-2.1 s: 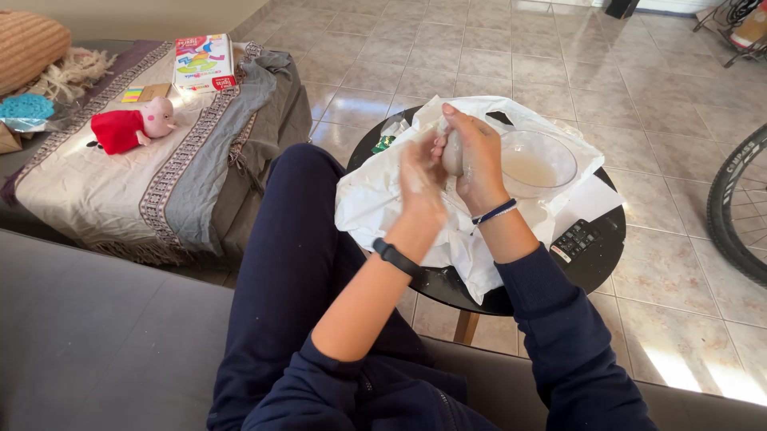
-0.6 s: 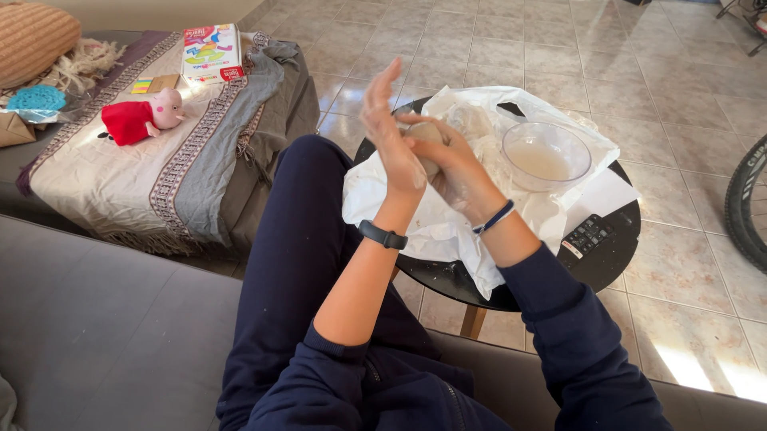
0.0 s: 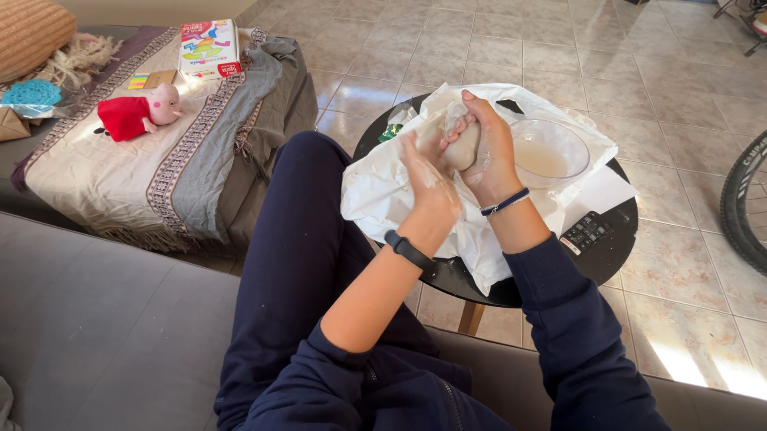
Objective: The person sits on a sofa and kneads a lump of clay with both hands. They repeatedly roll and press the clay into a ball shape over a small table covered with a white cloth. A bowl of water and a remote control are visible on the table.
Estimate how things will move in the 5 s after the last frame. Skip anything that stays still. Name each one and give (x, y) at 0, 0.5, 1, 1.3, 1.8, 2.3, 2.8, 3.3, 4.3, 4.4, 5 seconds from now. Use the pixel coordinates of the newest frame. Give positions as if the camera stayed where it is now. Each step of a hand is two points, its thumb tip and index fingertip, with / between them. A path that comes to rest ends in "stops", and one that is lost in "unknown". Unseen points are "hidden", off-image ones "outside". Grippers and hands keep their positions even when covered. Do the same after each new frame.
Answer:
grey-beige lump of clay: (463, 144) (442, 162) (445, 151) (484, 141) (463, 131) (472, 120) (469, 116) (466, 116) (418, 123) (421, 124) (445, 153)
left hand: (403, 139)/(418, 129) (411, 131)/(430, 128) (432, 105)/(443, 87) (479, 128)/(488, 97) (432, 115)/(386, 86) (406, 119)/(417, 103) (442, 108)/(447, 91) (499, 131)/(463, 99) (388, 101)/(409, 99) (393, 102)/(423, 98) (401, 132)/(446, 106)
right hand: (469, 92)/(475, 119) (502, 83)/(506, 124) (481, 106)/(447, 106) (518, 103)/(482, 91) (452, 108)/(452, 117) (442, 117)/(456, 109) (437, 124)/(447, 112) (434, 130)/(441, 119) (436, 144)/(450, 83) (428, 146)/(439, 85) (427, 148)/(432, 146)

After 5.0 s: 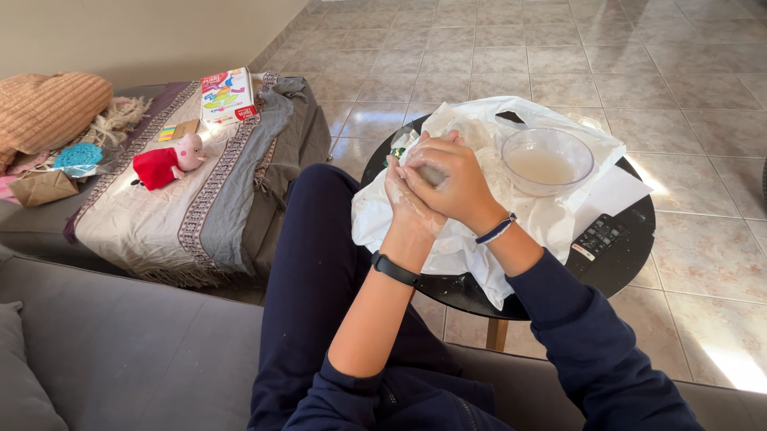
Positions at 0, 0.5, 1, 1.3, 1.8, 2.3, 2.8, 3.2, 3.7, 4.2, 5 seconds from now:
grey-beige lump of clay: (430, 172) (427, 181) (425, 177) (412, 163) (422, 176) (440, 167) (420, 172) (427, 176) (413, 168) (404, 156) (412, 155)
left hand: (388, 156)/(428, 127) (378, 167)/(404, 137) (380, 161)/(394, 138) (388, 156)/(372, 122) (363, 147)/(385, 115) (402, 144)/(437, 122) (385, 151)/(402, 126) (390, 146)/(432, 148) (403, 138)/(396, 138) (433, 147)/(385, 120) (440, 147)/(395, 114)
right hand: (407, 171)/(412, 168) (407, 182)/(402, 181) (452, 123)/(402, 132) (429, 132)/(393, 122) (435, 142)/(410, 165) (452, 135)/(437, 157) (423, 148)/(405, 129) (444, 144)/(427, 124) (417, 148)/(398, 133) (448, 125)/(417, 124) (440, 130)/(408, 135)

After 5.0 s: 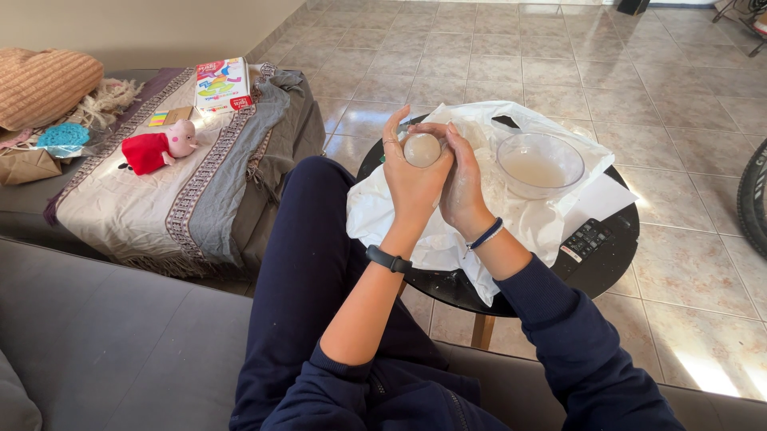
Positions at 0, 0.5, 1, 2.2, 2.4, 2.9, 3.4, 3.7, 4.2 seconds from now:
grey-beige lump of clay: (422, 151) (420, 151) (416, 153) (453, 147) (456, 148) (454, 149) (433, 162) (424, 162) (439, 158)
left hand: (451, 145)/(408, 108) (448, 145)/(409, 108) (439, 145)/(405, 103) (462, 168)/(450, 97) (464, 165)/(465, 127) (466, 161)/(460, 124) (444, 150)/(427, 143) (423, 150)/(417, 155) (415, 144)/(428, 164)
right hand: (453, 127)/(419, 131) (448, 128)/(414, 132) (429, 133)/(409, 137) (468, 107)/(452, 124) (469, 109)/(453, 126) (464, 113)/(446, 130) (442, 136)/(437, 154) (432, 135)/(432, 162) (427, 144)/(433, 150)

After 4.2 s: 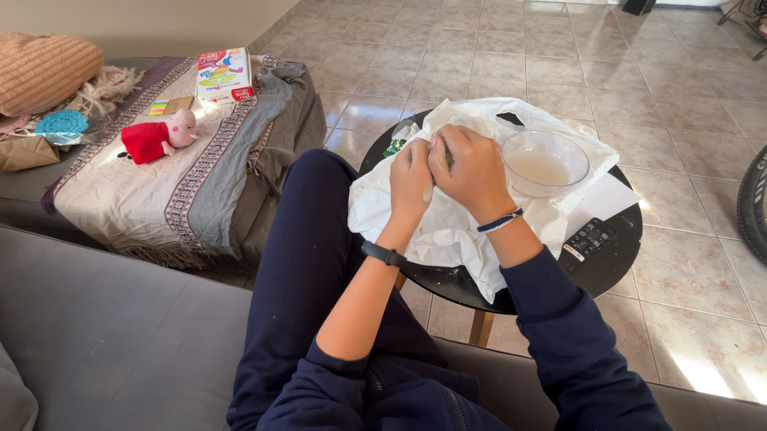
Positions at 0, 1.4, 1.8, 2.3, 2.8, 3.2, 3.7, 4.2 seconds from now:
grey-beige lump of clay: (445, 154) (444, 162) (443, 163) (444, 162) (444, 162) (444, 162) (444, 164) (431, 173)
right hand: (434, 140)/(440, 146) (427, 153)/(436, 150) (429, 153)/(437, 150) (429, 153)/(437, 150) (428, 153)/(436, 150) (428, 153)/(436, 150) (428, 156)/(437, 153) (413, 165)/(421, 158)

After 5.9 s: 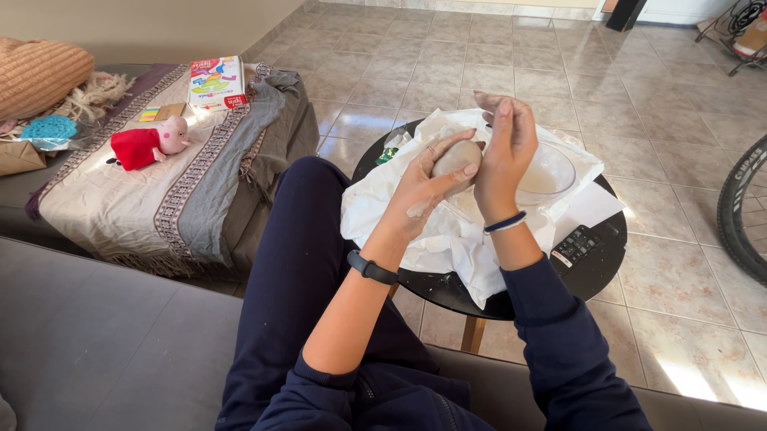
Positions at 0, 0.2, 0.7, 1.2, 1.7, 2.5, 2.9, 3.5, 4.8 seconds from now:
grey-beige lump of clay: (457, 163) (453, 166) (425, 180) (413, 185) (411, 195) (423, 180) (422, 165) (415, 155) (395, 171)
left hand: (471, 168)/(472, 133) (464, 168)/(466, 137) (435, 144)/(442, 143) (395, 145)/(409, 134) (371, 149)/(407, 143) (371, 161)/(403, 137) (375, 153)/(409, 135) (386, 137)/(403, 129) (373, 144)/(383, 135)
right hand: (506, 105)/(490, 104) (506, 107)/(491, 108) (474, 114)/(449, 124) (399, 184)/(393, 160) (394, 197)/(385, 177) (408, 170)/(407, 173) (384, 185)/(408, 144) (395, 167)/(410, 148) (426, 142)/(423, 130)

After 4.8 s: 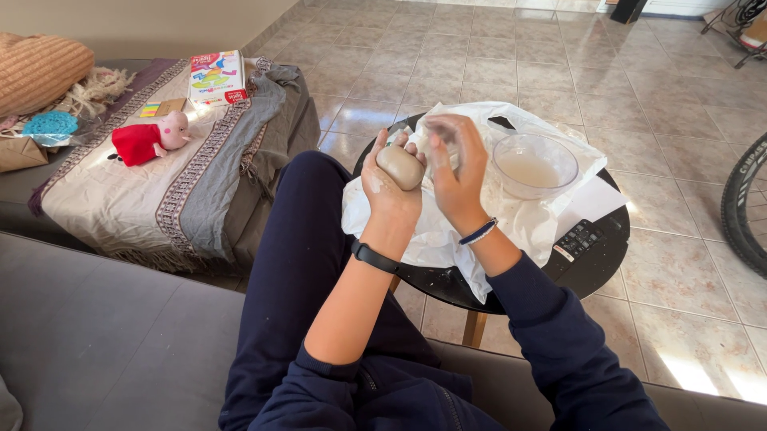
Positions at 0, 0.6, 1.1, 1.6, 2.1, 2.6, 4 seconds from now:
grey-beige lump of clay: (400, 166) (425, 178) (430, 179) (417, 179) (420, 173) (427, 184) (443, 181)
left hand: (378, 139)/(388, 130) (406, 142)/(429, 135) (412, 157)/(429, 139) (401, 156)/(418, 146) (390, 145)/(418, 141) (405, 147)/(423, 133) (430, 158)/(439, 149)
right hand: (432, 136)/(430, 124) (416, 163)/(409, 164) (414, 161)/(423, 178) (482, 149)/(462, 177) (425, 162)/(412, 146) (423, 183)/(413, 170) (505, 108)/(492, 162)

